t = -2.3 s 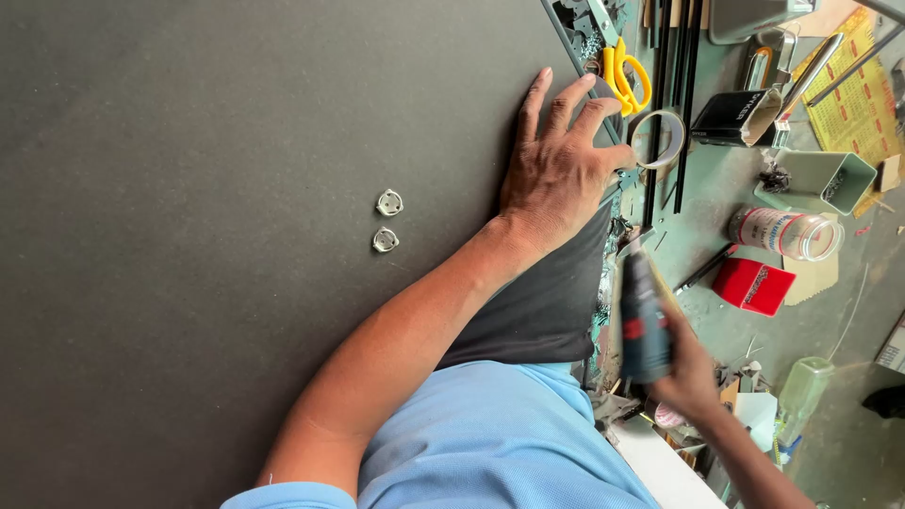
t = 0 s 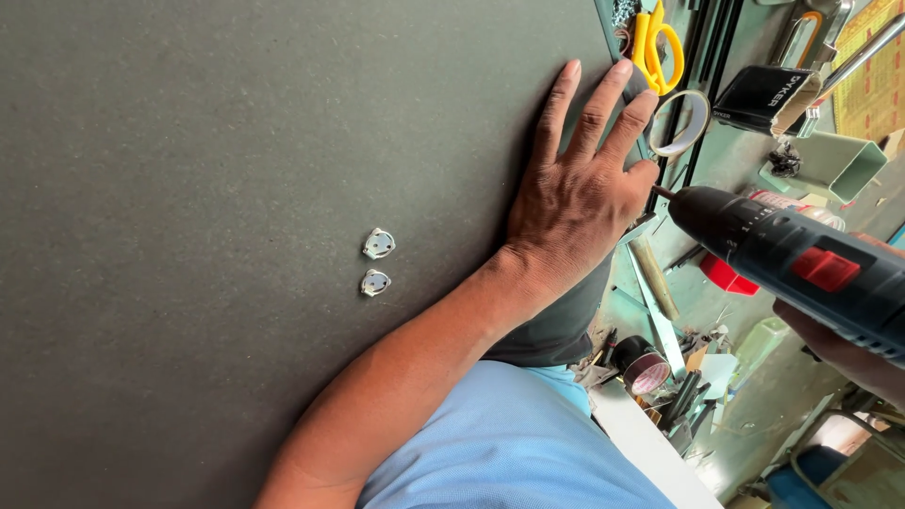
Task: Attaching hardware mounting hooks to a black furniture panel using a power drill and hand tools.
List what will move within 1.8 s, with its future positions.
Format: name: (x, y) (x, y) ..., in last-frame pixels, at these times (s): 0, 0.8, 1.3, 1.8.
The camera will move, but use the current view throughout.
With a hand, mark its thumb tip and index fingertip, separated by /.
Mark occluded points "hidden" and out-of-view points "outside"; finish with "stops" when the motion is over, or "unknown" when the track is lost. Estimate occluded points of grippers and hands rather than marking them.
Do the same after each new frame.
black furniture panel: (269, 226) (269, 226) (269, 226) (211, 158)
cordless power drill: hidden (799, 241) (703, 324) (623, 360)
left hand: (634, 172)/(615, 191) (627, 161)/(619, 177) (654, 201)/(663, 181) outside

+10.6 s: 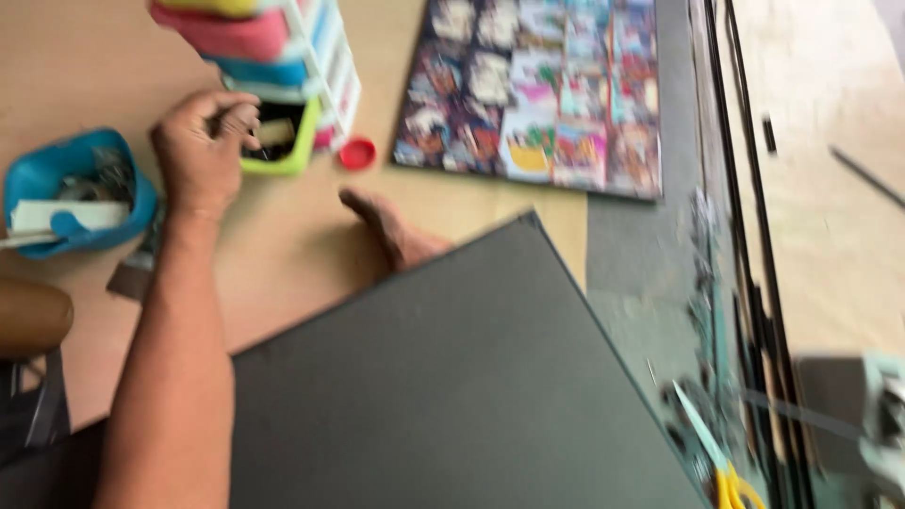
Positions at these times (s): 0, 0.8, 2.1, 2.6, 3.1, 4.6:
black furniture panel: (424, 417) (382, 496) (404, 451) (395, 404) (428, 478) outside
silver metal mounting hook: hidden outside outside outside (534, 398) outside
left hand: (249, 113)/(253, 108) (60, 455)/(66, 447) outside outside outside outside
right hand: (531, 502)/(526, 493) outside outside (587, 317)/(594, 316) (540, 348)/(544, 340) outside

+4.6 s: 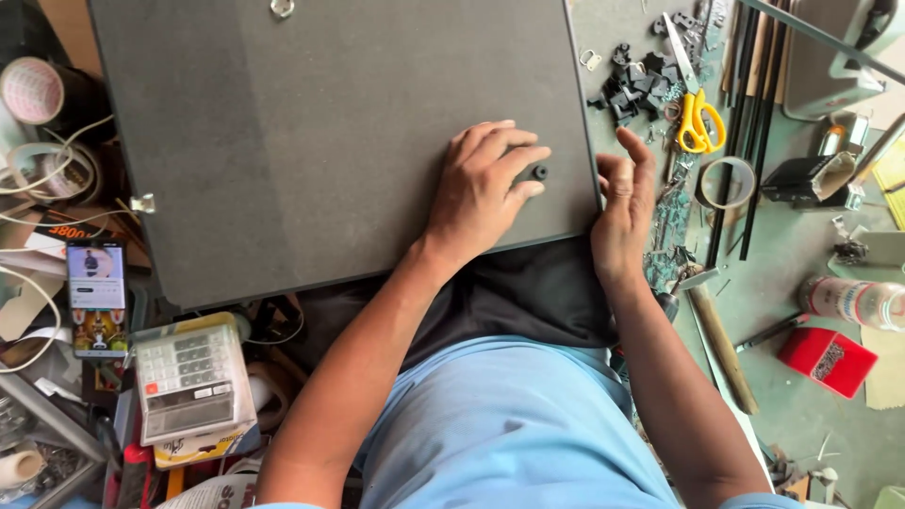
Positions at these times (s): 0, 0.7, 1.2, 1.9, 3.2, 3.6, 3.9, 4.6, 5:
black furniture panel: (346, 120) (387, 126) (324, 155) (285, 215) stops
small black rubber foot: (539, 173) (576, 190) (571, 193) (565, 206) (546, 177) stops
left hand: (540, 192)/(546, 152) (579, 197)/(584, 179) (564, 200)/(573, 170) (568, 225)/(570, 188) (555, 192)/(554, 178) (549, 180)/(548, 169) (554, 186)/(543, 163) (554, 192)/(538, 177) (553, 192)/(539, 176)
right hand: (623, 162)/(622, 133) (668, 191)/(657, 182) (813, 328)/(812, 334) (801, 328)/(802, 329) (729, 224)/(716, 217) (609, 193)/(603, 198) (587, 202)/(593, 214) (567, 188)/(569, 197) (563, 184)/(566, 192)

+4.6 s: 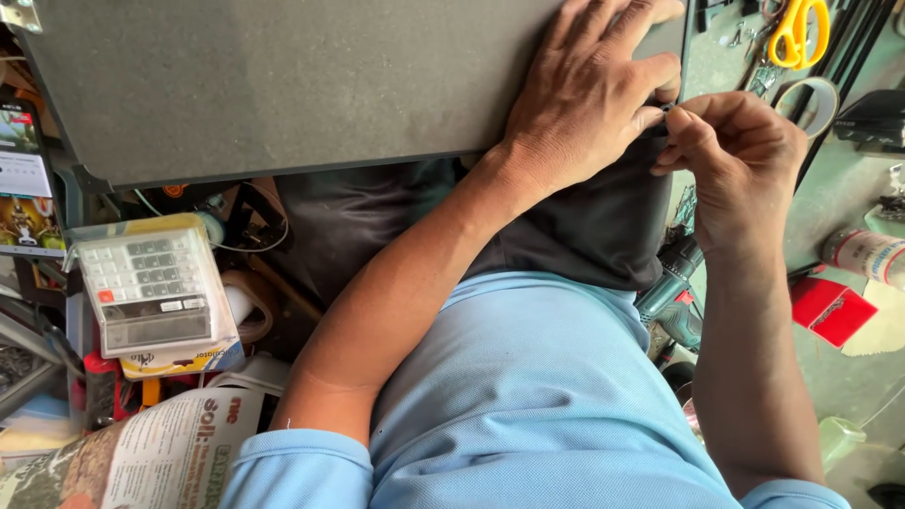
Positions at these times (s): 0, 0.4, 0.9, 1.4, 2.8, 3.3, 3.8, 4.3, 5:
cordless power drill: (673, 286) (673, 286) (673, 286) (673, 286) (686, 272) (686, 270) (724, 254) (812, 217) (796, 159)
small black rubber foot: (662, 105) (658, 101) hidden hidden (676, 99) (672, 96) hidden hidden (611, 119)
small screw: (670, 109) (666, 107) hidden hidden (680, 101) (676, 99) hidden hidden (616, 119)
left hand: (663, 116)/(652, 90) (660, 115)/(651, 89) (656, 110)/(655, 76) (665, 102)/(668, 61) (677, 105)/(671, 90) (674, 96)/(661, 91) (672, 97)/(666, 68) (613, 138)/(614, 115) (612, 120)/(622, 114)
right hand: (683, 113)/(680, 126) (680, 106)/(679, 119) (683, 100)/(680, 110) (706, 113)/(687, 119) (659, 316)/(713, 266) (663, 308)/(711, 267) unknown

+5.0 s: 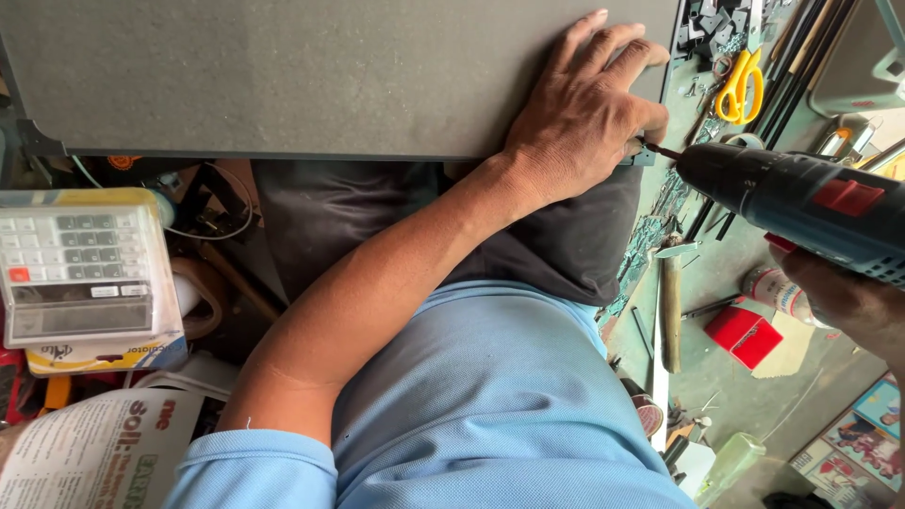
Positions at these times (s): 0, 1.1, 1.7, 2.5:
cordless power drill: (813, 205) (809, 193) (805, 194) (749, 285)
left hand: (637, 143)/(650, 140) (642, 117)/(637, 135) (638, 119)/(628, 137) (649, 109)/(646, 124)
right hand: (778, 253)/(777, 230) (773, 243)/(777, 212) (768, 249)/(771, 214) (687, 275)/(688, 277)

